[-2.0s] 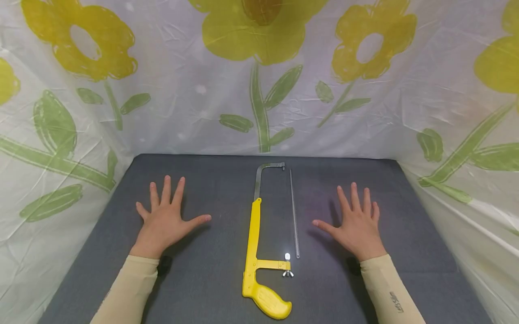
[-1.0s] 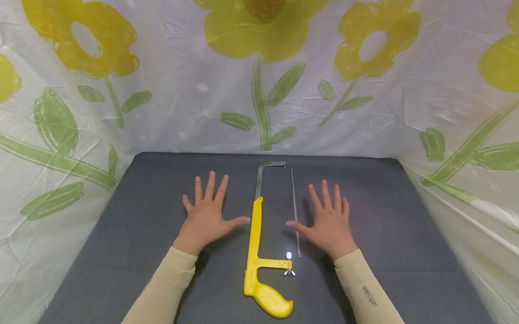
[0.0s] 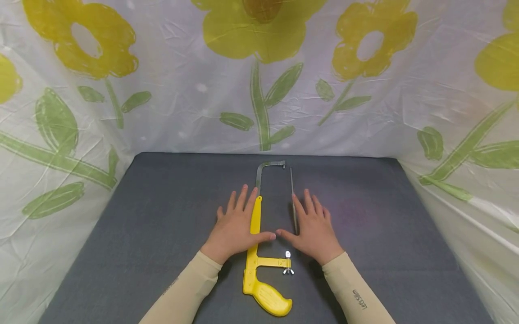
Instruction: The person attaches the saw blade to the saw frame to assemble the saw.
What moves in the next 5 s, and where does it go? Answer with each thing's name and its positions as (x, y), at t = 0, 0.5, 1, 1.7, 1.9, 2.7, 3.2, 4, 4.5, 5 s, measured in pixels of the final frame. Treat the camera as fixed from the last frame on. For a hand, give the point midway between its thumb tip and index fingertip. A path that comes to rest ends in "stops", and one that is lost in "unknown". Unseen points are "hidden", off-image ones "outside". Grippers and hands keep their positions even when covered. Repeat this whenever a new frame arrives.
left hand: (260, 210) (259, 215) (256, 216) stops
right hand: (281, 213) (280, 218) (288, 212) (293, 216) (295, 223) (292, 224) (291, 221) (286, 212) stops

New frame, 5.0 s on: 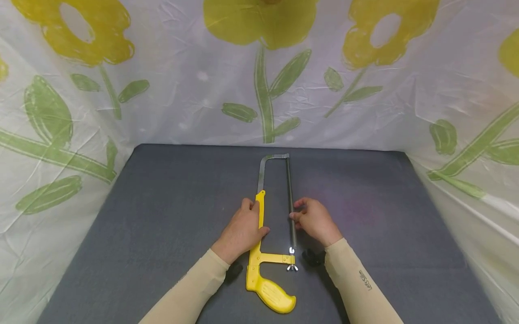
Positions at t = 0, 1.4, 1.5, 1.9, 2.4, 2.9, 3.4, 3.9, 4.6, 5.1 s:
right hand: (287, 211) (287, 215) (287, 215) (289, 232) (288, 267) (288, 271) stops

